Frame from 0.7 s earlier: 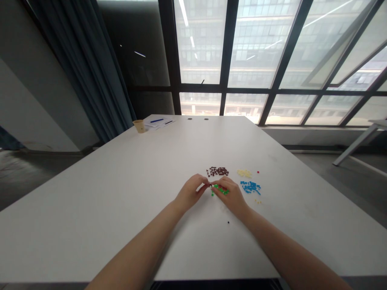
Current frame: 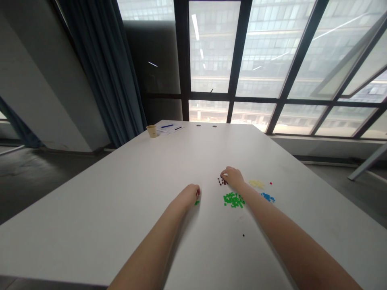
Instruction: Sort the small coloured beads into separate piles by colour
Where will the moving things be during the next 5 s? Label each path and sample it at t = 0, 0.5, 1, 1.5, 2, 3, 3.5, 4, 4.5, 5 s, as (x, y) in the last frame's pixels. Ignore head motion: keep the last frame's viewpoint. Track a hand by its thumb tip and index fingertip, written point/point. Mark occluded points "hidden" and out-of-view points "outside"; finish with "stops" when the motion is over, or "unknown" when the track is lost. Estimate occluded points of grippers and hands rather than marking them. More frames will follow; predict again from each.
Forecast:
green bead: (196, 201) (196, 201) (196, 199) (206, 190) (219, 194) (244, 198) hidden hidden hidden hidden
pale yellow bead: hidden hidden hidden hidden hidden hidden (198, 199) (203, 190) (219, 191) (226, 196)
left hand: (195, 198)/(200, 197) (191, 201)/(196, 200) (193, 201)/(198, 200) (204, 191)/(206, 193) (219, 193)/(221, 196) (196, 205)/(199, 200) (192, 204)/(199, 201) (202, 195)/(205, 189) (218, 191)/(217, 188) (226, 197)/(225, 194)
right hand: (223, 174)/(222, 176) (233, 171)/(230, 172) (247, 185)/(243, 186) (246, 187)/(242, 188) (231, 198)/(226, 195) (248, 197)/(246, 198) (250, 189)/(247, 189) (248, 189)/(245, 190) (237, 195)/(233, 195) (230, 198)/(226, 196)

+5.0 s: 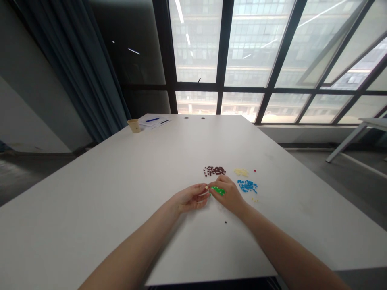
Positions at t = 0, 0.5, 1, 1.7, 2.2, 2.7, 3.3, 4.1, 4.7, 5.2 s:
pale yellow bead: (207, 187) (207, 187) (243, 167) hidden hidden hidden hidden hidden hidden hidden
small bunch of green beads: (181, 196) (181, 196) (181, 196) (181, 196) (180, 195) (197, 192) (210, 190) (210, 187) hidden hidden
left hand: (207, 188)/(207, 185) (209, 187)/(207, 187) (196, 176)/(194, 175) (180, 185)/(180, 185) (177, 197)/(178, 196) (194, 194)/(196, 195) (210, 193)/(210, 189) (194, 178)/(195, 175) (182, 195)/(184, 194) (182, 193)/(186, 194)
right hand: (211, 189)/(208, 187) (210, 189)/(207, 190) (244, 165)/(243, 167) (251, 165)/(247, 165) (216, 197)/(209, 198) (217, 195)/(210, 197) (215, 194)/(210, 191) (213, 189)/(208, 188) (225, 183)/(219, 182) (224, 184)/(218, 184)

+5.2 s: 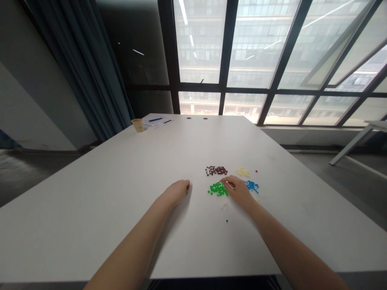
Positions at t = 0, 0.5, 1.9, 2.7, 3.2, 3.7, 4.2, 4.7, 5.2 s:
dark brown bead: (188, 188) (189, 189) (211, 182) (225, 171) hidden hidden hidden hidden hidden
pale yellow bead: hidden hidden hidden hidden (190, 191) (206, 188) (209, 189) (229, 173) (250, 174)
left hand: (185, 191)/(188, 192) (186, 191)/(188, 194) (210, 187)/(212, 182) (184, 186)/(188, 184) (189, 191)/(191, 192) (208, 189)/(207, 190) (212, 192)/(210, 193) (205, 187)/(205, 185) (193, 184)/(193, 183)
right hand: (226, 183)/(220, 183) (226, 184)/(220, 184) (215, 186)/(211, 185) (225, 173)/(223, 174) (230, 175)/(229, 178) (223, 184)/(219, 182) (213, 192)/(210, 192) (233, 176)/(230, 176) (254, 174)/(251, 173)

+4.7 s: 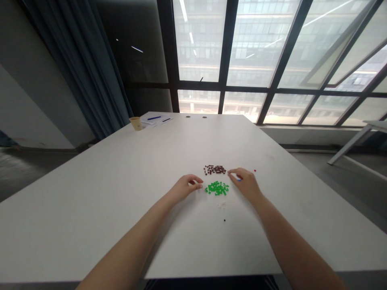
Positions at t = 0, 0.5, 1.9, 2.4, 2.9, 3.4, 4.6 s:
pale yellow bead: (227, 172) (249, 173) hidden hidden hidden hidden hidden
pale pink bead: hidden hidden (196, 189) (208, 184) (209, 186) (209, 186) hidden
left hand: (203, 186)/(203, 184) (191, 183)/(191, 183) (196, 191)/(196, 191) (207, 185)/(206, 180) (208, 186)/(207, 183) (209, 185)/(208, 185) (196, 186)/(198, 186)
right hand: (231, 176)/(228, 175) (252, 173)/(250, 173) (240, 171)/(236, 171) (226, 179)/(222, 179) (220, 185)/(215, 183) (212, 187)/(210, 188) (247, 213)/(243, 217)

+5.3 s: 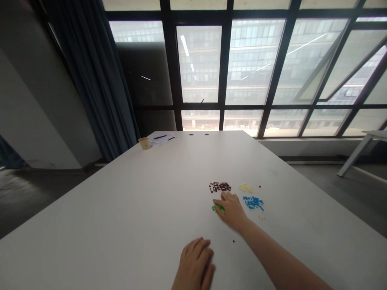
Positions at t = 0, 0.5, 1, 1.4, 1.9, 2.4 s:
left hand: (212, 266)/(214, 257) (210, 266)/(214, 257) (211, 267)/(215, 256) (210, 266)/(215, 256) (211, 267)/(215, 256) (209, 263)/(211, 243)
right hand: (216, 206)/(214, 202) (224, 197)/(220, 191) (224, 205)/(218, 199) (225, 206)/(219, 200) (226, 205)/(220, 200) (252, 233)/(248, 215)

